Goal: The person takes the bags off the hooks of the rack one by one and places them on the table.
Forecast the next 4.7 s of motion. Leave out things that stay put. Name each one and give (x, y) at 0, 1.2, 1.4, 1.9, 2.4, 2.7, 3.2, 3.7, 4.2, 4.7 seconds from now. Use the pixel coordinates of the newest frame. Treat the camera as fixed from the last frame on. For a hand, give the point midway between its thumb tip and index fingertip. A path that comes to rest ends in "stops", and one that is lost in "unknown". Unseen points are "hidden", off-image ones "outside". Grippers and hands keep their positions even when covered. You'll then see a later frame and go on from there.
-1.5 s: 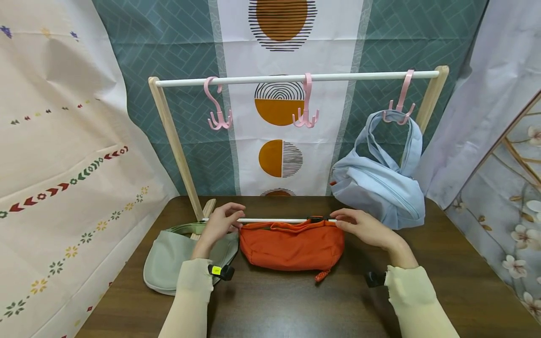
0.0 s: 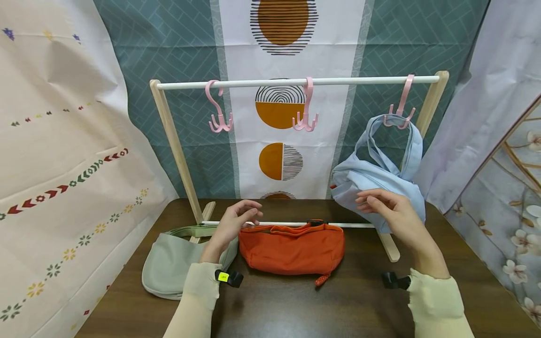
left hand: (256, 209) (270, 213) (277, 214) (295, 207) (302, 208) (307, 203) (310, 201) (325, 186) (337, 174) (344, 164)
right hand: (361, 198) (368, 195) (372, 194) (385, 184) (395, 172) (406, 152) (418, 111) (414, 87) (408, 77) (399, 80)

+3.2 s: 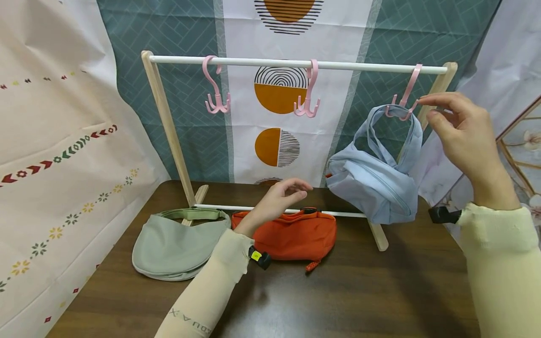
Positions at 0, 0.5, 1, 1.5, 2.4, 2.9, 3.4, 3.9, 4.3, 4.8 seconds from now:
light blue bag: (374, 182) (374, 182) (374, 182) (374, 182) (374, 182) (374, 182) (380, 186) (377, 184) (375, 181) (361, 182)
left hand: (307, 191) (323, 176) (336, 164) (344, 155) (359, 127) (373, 117) (374, 125) (377, 118) (381, 113) (372, 118)
right hand: (424, 104) (423, 79) (416, 67) (407, 70) stops

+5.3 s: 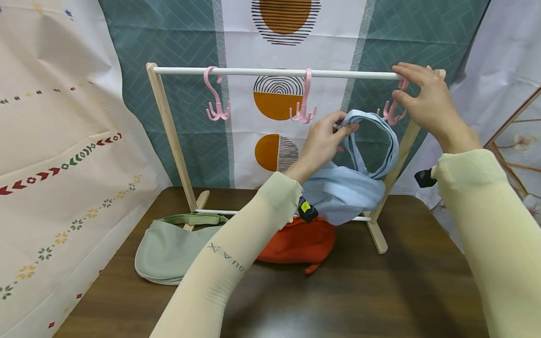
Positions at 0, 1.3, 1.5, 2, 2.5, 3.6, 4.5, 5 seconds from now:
light blue bag: (343, 190) (333, 188) (331, 188) (330, 190) (339, 196) (357, 199) (385, 231) (395, 245)
left hand: (354, 126) (342, 121) (341, 118) (340, 122) (326, 132) (323, 181) (349, 213) (356, 225)
right hand: (394, 78) (381, 147) (372, 160) (350, 175) (362, 173) (382, 174) (414, 202) (420, 211)

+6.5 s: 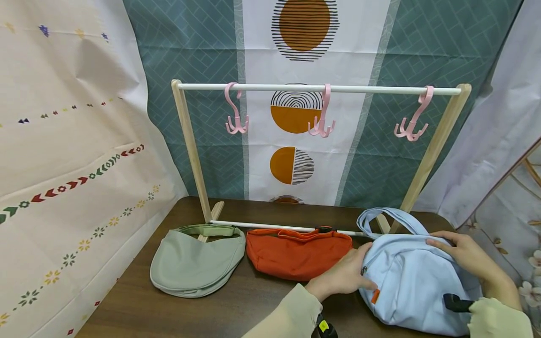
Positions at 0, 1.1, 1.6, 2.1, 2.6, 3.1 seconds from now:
left hand: (373, 264) (376, 277) (376, 279) (376, 279) (377, 273) unknown
right hand: (426, 238) (417, 248) (416, 249) (415, 251) (418, 245) unknown

